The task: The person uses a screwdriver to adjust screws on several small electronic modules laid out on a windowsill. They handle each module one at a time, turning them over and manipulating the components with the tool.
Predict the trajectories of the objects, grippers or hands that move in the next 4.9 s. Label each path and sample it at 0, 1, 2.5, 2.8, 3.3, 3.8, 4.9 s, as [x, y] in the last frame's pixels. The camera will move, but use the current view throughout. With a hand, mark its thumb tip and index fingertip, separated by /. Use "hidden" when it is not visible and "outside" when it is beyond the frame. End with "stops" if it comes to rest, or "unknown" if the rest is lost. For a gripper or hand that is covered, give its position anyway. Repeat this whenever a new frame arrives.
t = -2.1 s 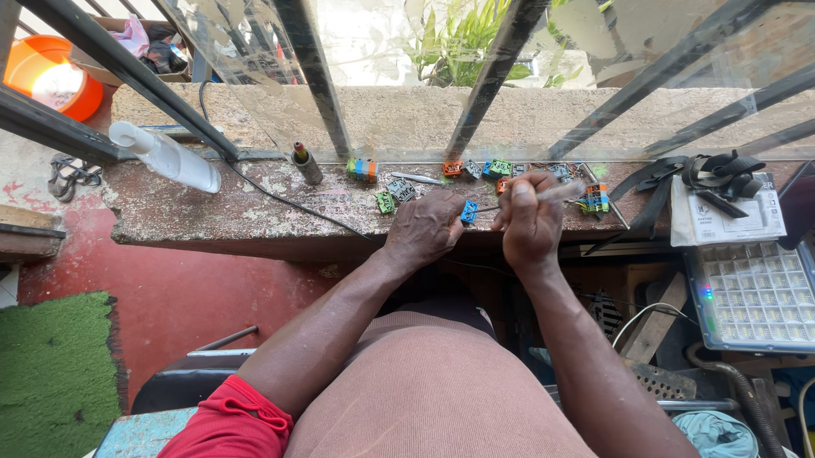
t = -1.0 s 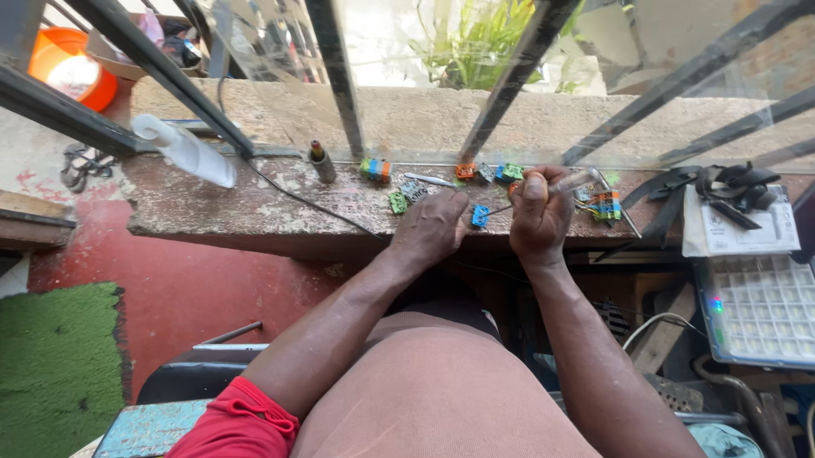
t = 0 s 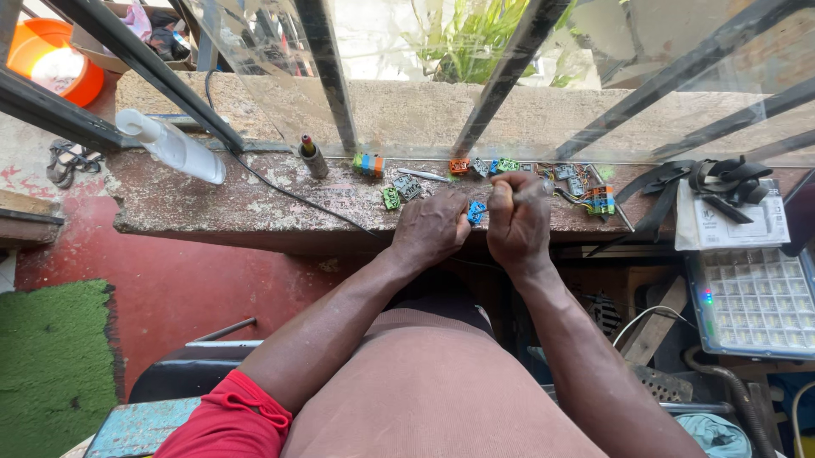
clear-handled screwdriver: [525, 195] [543, 197] [552, 195] [547, 194] [545, 193] [536, 193] [536, 189]
left hand: [459, 216]/[456, 216] [473, 211]/[468, 208] [470, 216]/[473, 198] [469, 215]/[471, 203] [469, 217]/[468, 202] [471, 213]/[470, 204] [462, 213]/[457, 218]
right hand: [499, 186]/[498, 187] [525, 190]/[516, 183] [544, 179]/[534, 193] [535, 179]/[525, 190] [533, 180]/[523, 192] [518, 182]/[508, 192] [517, 174]/[505, 187]

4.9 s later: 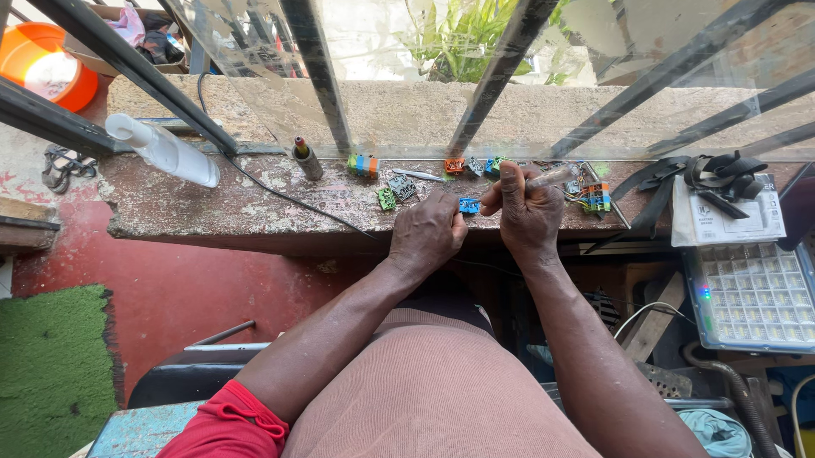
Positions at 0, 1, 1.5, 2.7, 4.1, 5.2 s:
clear-handled screwdriver: [527, 187] [532, 183] [534, 186] [535, 185] [516, 182] [572, 202]
blue terminal block: [469, 205] [467, 204] [467, 205] [469, 204] [467, 205] [496, 182]
left hand: [456, 212]/[450, 217] [458, 220]/[447, 217] [453, 209]/[447, 220] [454, 207]/[448, 212] [445, 206]/[442, 203] [476, 195]/[477, 175]
right hand: [508, 172]/[496, 185] [512, 165]/[503, 179] [517, 164]/[508, 177] [517, 164]/[507, 179] [493, 166]/[487, 186] [563, 177]/[544, 192]

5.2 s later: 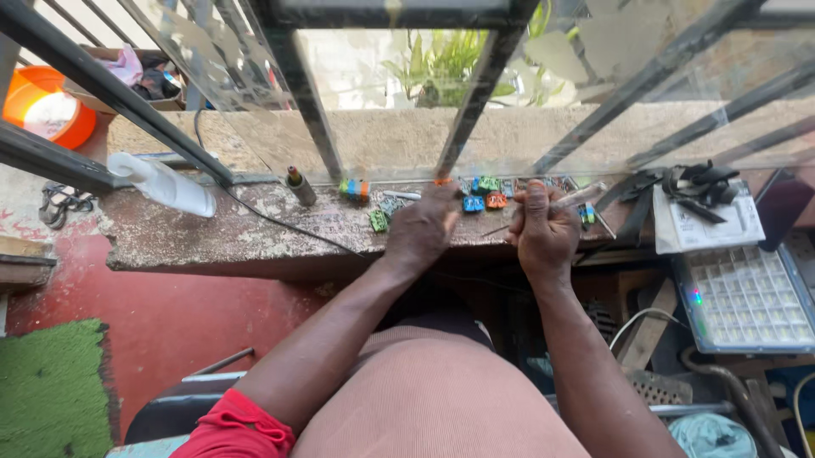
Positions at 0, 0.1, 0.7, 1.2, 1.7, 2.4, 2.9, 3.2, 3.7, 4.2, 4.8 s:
clear-handled screwdriver: [548, 210] [540, 208] [517, 183] [454, 212] [439, 211] [561, 167] [582, 184] [520, 201] [432, 208] [480, 201] [444, 201]
left hand: [459, 207]/[459, 188] [436, 208]/[438, 176] [426, 225]/[418, 200] [401, 202]/[419, 193] [406, 198]/[409, 208] [454, 194]/[452, 202] [540, 165]/[538, 171] [430, 174]/[434, 171] [388, 195]/[392, 194] [398, 203]/[401, 199] [380, 201]/[385, 196]
right hand: [537, 187]/[521, 201] [530, 189]/[515, 200] [480, 191]/[478, 187] [439, 232]/[443, 210] [433, 219]/[443, 220] [550, 184]/[543, 177] [552, 191]/[554, 188] [496, 208]/[495, 201] [427, 223]/[433, 215] [481, 204]/[492, 213] [441, 213]/[455, 217]

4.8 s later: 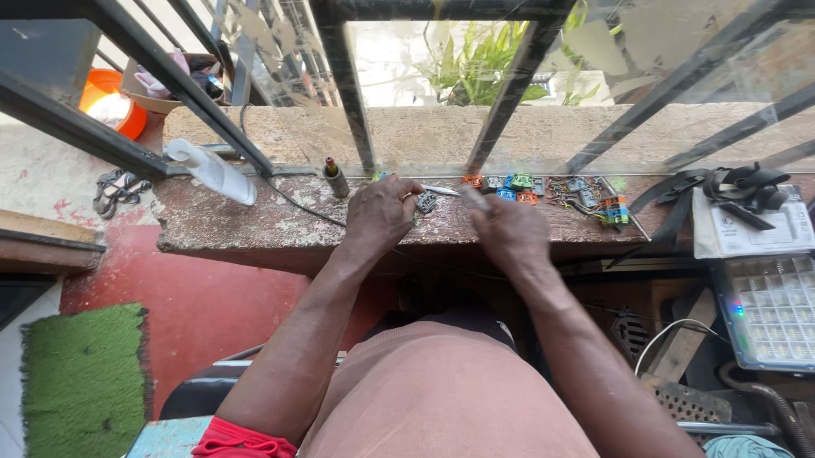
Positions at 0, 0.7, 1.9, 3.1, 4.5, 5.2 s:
clear-handled screwdriver: [478, 201] [428, 195] [642, 195] [535, 202] [518, 177] [523, 195]
grey terminal block: [425, 202] [422, 205] [464, 215] stops
left hand: [415, 198]/[420, 194] [413, 206]/[412, 198] [473, 234]/[450, 219] [450, 223]/[444, 222] [450, 222]/[448, 223] [439, 202]/[437, 200]
right hand: [474, 212]/[488, 217] [434, 213]/[441, 204] [629, 176]/[612, 178] [527, 191]/[522, 182] [513, 158]/[506, 165] [514, 183]/[504, 185]

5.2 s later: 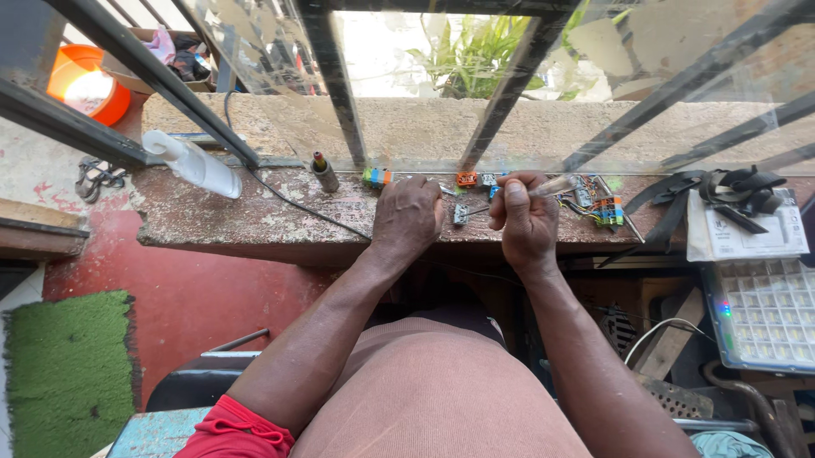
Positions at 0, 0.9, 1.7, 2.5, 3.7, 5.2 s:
clear-handled screwdriver: [522, 196] [548, 227] [537, 232] [546, 210] [514, 195] [516, 202]
left hand: [436, 200]/[434, 198] [528, 182]/[512, 185] [447, 196]/[456, 191] [445, 227]/[449, 190] [436, 211]/[435, 223] [436, 223]/[438, 215]
right hand: [513, 183]/[503, 185] [532, 216]/[518, 214] [528, 224]/[514, 222] [540, 198]/[522, 196] [502, 185]/[491, 188] [501, 181]/[497, 191]

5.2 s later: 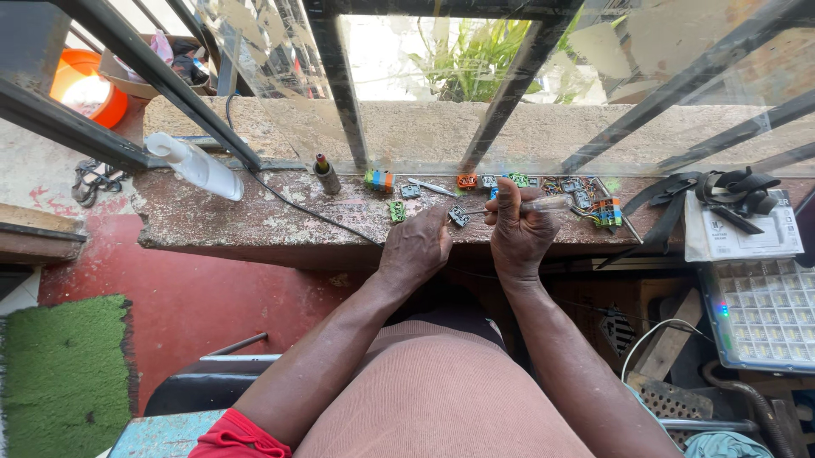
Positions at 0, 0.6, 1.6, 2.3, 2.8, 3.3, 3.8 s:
clear-handled screwdriver: [520, 207] [503, 202] [505, 198] [522, 177] [493, 205] stops
left hand: [440, 228]/[441, 221] [439, 224]/[437, 218] [437, 218]/[432, 217] [455, 218]/[450, 215] [437, 203]/[432, 212] [442, 202]/[440, 208] [443, 202]/[446, 198]
right hand: [505, 186]/[501, 196] [479, 183]/[479, 192] [487, 180]/[482, 194] [504, 162]/[497, 177] [468, 216]/[473, 199] [474, 222]/[482, 205] [474, 220]/[478, 209]

